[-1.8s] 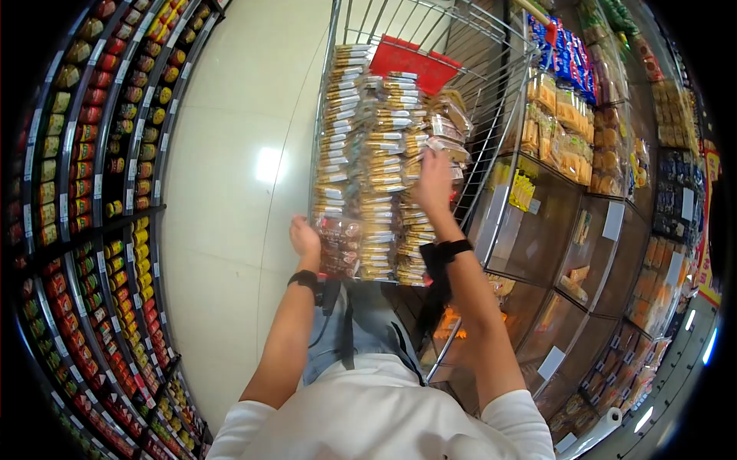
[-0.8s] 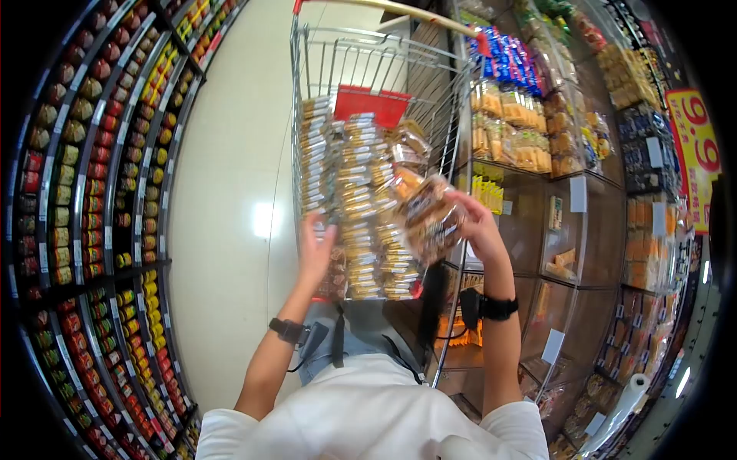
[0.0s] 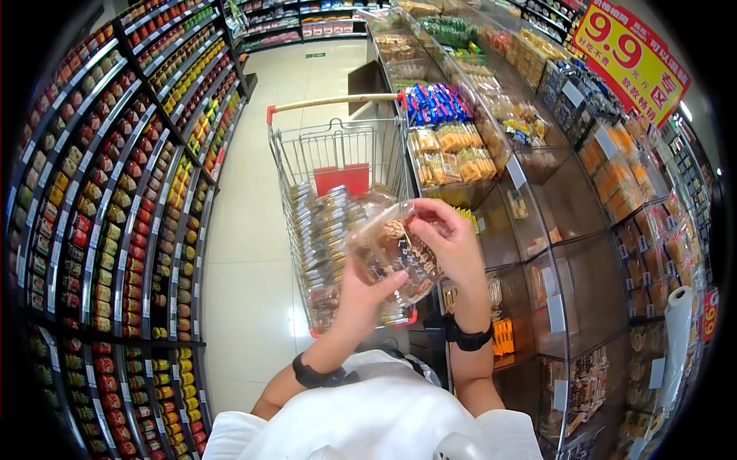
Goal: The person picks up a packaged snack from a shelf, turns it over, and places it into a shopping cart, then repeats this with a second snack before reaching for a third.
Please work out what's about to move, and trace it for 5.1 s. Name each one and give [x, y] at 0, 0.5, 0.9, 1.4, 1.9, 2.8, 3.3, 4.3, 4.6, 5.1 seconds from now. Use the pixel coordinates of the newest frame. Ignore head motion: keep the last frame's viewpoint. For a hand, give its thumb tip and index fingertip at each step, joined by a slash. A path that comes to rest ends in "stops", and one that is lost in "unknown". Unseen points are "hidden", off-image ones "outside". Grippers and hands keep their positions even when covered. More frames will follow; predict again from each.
clear-wrapped brown walnut cake: [397, 251] [410, 254] [441, 273] [437, 288] [453, 288] [497, 307] [492, 303] [516, 269] [521, 259] [556, 284]
clear-wrapped brown walnut cake: [386, 251] [394, 262] [427, 281] [426, 296] [443, 291] [423, 280] [413, 275] [413, 281] [438, 288] [462, 288]
left hand: [405, 274]/[378, 237] [411, 281]/[371, 250] [409, 308]/[394, 266] [404, 321]/[393, 277] [416, 318]/[403, 281] [415, 320]/[397, 281] [409, 314]/[389, 270] [395, 301]/[383, 276] [391, 302]/[388, 271] [403, 288]/[407, 268]
right hand: [412, 224]/[411, 204] [436, 280]/[454, 234] [450, 298]/[478, 242] [442, 316]/[467, 257] [455, 312]/[480, 258] [495, 275]/[494, 270] [485, 269]/[484, 273] [547, 268]/[531, 251] [530, 271]/[515, 259] [548, 285]/[531, 273]

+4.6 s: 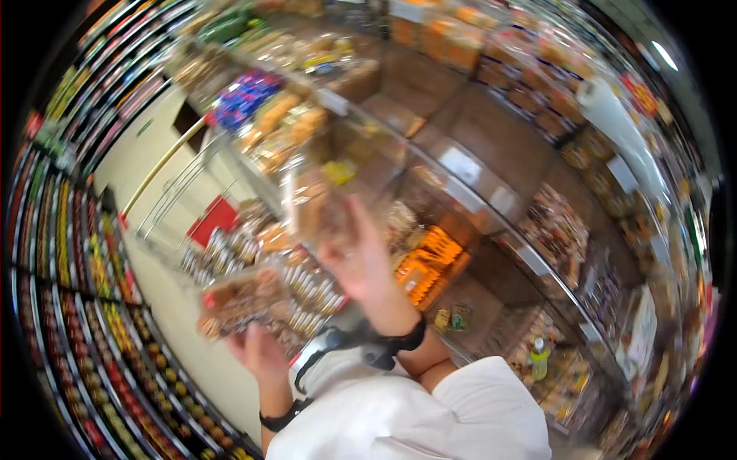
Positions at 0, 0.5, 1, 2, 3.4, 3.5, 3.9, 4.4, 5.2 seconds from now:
clear-wrapped brown walnut cake: [313, 205] [340, 203] [354, 234] [273, 280] [313, 307] [313, 302] [253, 312] [239, 322] [232, 307]
clear-wrapped brown walnut cake: [244, 301] [249, 280] [254, 282] [276, 289] [331, 309] [330, 303] [267, 313] [255, 324] [250, 317]
left hand: [251, 326]/[231, 302] [251, 307]/[245, 286] [268, 295]/[258, 276] [282, 315]/[260, 289] [314, 347]/[310, 331] [304, 352]/[300, 339] [272, 373]/[265, 365] [260, 389]/[259, 385] [254, 380]/[254, 377]
right hand: [357, 197]/[337, 197] [389, 196]/[356, 201] [393, 230]/[384, 198] [285, 284]/[300, 233] [328, 323]/[315, 293] [327, 314]/[317, 287] [262, 318]/[247, 297] [245, 322]/[233, 316] [227, 295]/[217, 288]

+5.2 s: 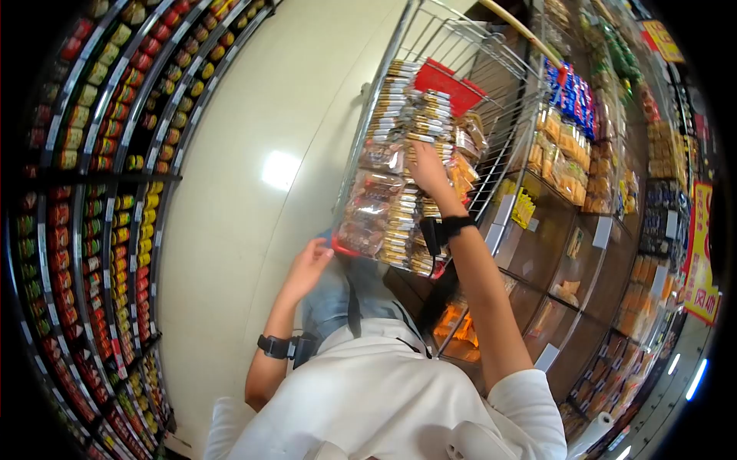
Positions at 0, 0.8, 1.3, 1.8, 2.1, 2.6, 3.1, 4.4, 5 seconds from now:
left hand: [330, 252]/[325, 241] [371, 221]/[375, 192] [386, 224]/[388, 200] [391, 241]/[389, 218] [382, 243]/[372, 218] [341, 234]/[340, 213] [371, 258]/[377, 243] [383, 245]/[386, 231] [365, 241]/[376, 225]
right hand: [409, 160]/[412, 142] [505, 407]/[510, 406] [536, 420]/[538, 420] [523, 401]/[541, 403] [521, 399]/[544, 400] [520, 399]/[541, 396] [522, 398]/[545, 395] [530, 408]/[548, 399] [536, 410]/[551, 400]

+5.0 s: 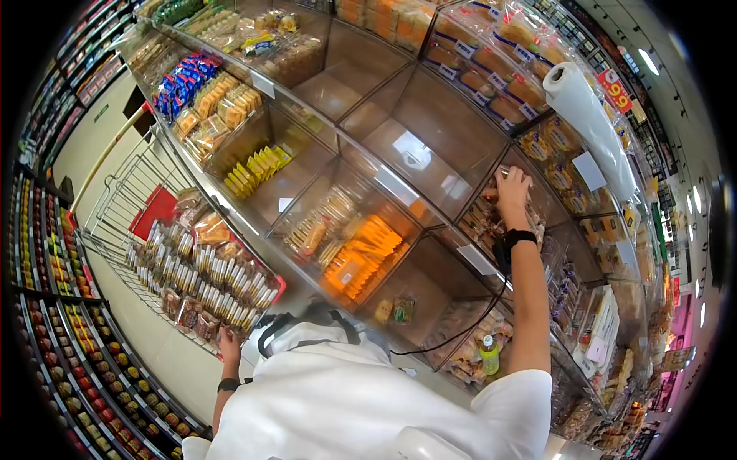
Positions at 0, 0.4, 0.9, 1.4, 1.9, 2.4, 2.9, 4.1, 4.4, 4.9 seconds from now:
pair of wrapped walnut cakes: [504, 184] [531, 182] [551, 235] [298, 249] [199, 262] [183, 273] [194, 282] [203, 296] [207, 290] [231, 284]
clear-wrapped brown walnut cake: hidden [519, 194] [491, 297] [285, 222] [205, 253] [189, 259] [177, 264] [197, 272] [192, 275] [182, 271]
left hand: [233, 336]/[224, 322] [228, 300]/[227, 288] [411, 284]/[416, 164] [320, 299]/[339, 251] [204, 269]/[227, 245] [175, 281]/[202, 252] [189, 301]/[204, 256] [176, 285]/[201, 256] [171, 291]/[189, 262] [165, 294]/[185, 267]
right hand: [507, 191]/[499, 165] [539, 202]/[534, 165] [494, 298]/[583, 218] [330, 291]/[330, 185] [226, 294]/[228, 206] [239, 284]/[246, 271] [247, 265]/[249, 245] [239, 297]/[250, 272] [235, 295]/[241, 263] [270, 273]/[256, 257]

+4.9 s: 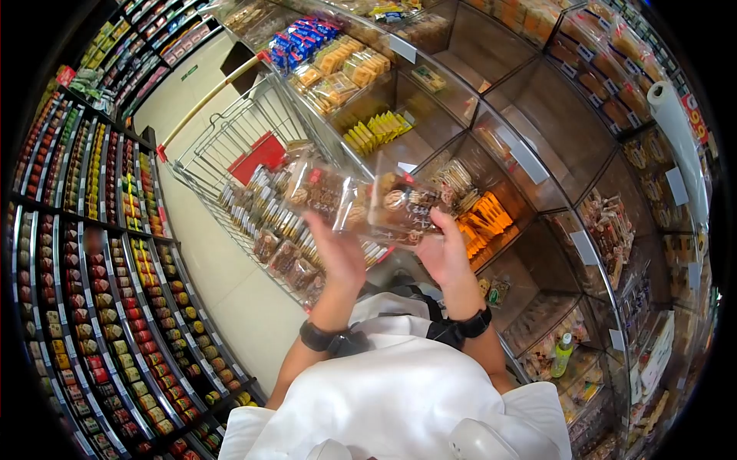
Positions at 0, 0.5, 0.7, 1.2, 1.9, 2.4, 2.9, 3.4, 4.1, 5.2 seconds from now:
pair of wrapped walnut cakes: [405, 207] [444, 187] [458, 177] [451, 179] [454, 183] [486, 176] [469, 191] [403, 201] [378, 209] [270, 265]
clear-wrapped brown walnut cake: [326, 195] [352, 198] [365, 204] [400, 194] [393, 199] [389, 196] [383, 196] [383, 201] [359, 199] [271, 242]
left hand: [303, 215]/[326, 194] [349, 206]/[338, 195] [360, 207]/[349, 195] [350, 206]/[372, 183] [357, 201]/[371, 185] [350, 206]/[363, 189] [348, 206]/[361, 190] [346, 209]/[363, 198] [372, 238]/[338, 195] [288, 267]/[267, 224]
right hand: [431, 210]/[414, 194] [485, 199]/[455, 176] [503, 202]/[471, 173] [472, 198]/[461, 179] [485, 193]/[466, 175] [514, 193]/[499, 173] [508, 201]/[488, 175] [421, 211]/[419, 215] [399, 229]/[406, 198] [304, 295]/[288, 240]

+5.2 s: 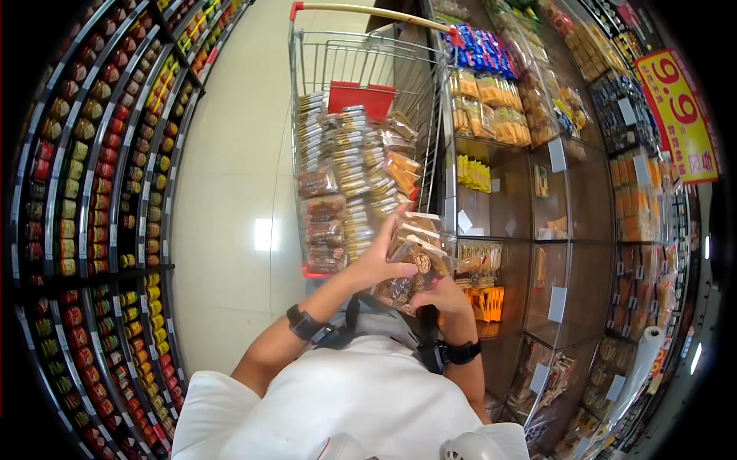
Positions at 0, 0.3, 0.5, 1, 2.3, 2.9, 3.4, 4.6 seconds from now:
pair of wrapped walnut cakes: [415, 262] [363, 228] [325, 212] [322, 144] [375, 173] [375, 173] hidden hidden
clear-wrapped brown walnut cake: [419, 236] [366, 211] [329, 197] [329, 132] [366, 154] hidden hidden hidden
left hand: [415, 271]/[405, 204] [366, 244]/[351, 196] [327, 227]/[313, 188] [240, 267]/[240, 259] [361, 247]/[363, 246] [395, 280]/[398, 276] [441, 294]/[445, 289] [551, 390]/[566, 390]
right hand: [408, 303]/[413, 235] [366, 265]/[387, 202] [345, 235]/[352, 185] [332, 152]/[323, 116] [449, 412]/[462, 412] [484, 409]/[492, 410] [482, 415]/[486, 416] [551, 413]/[549, 416]

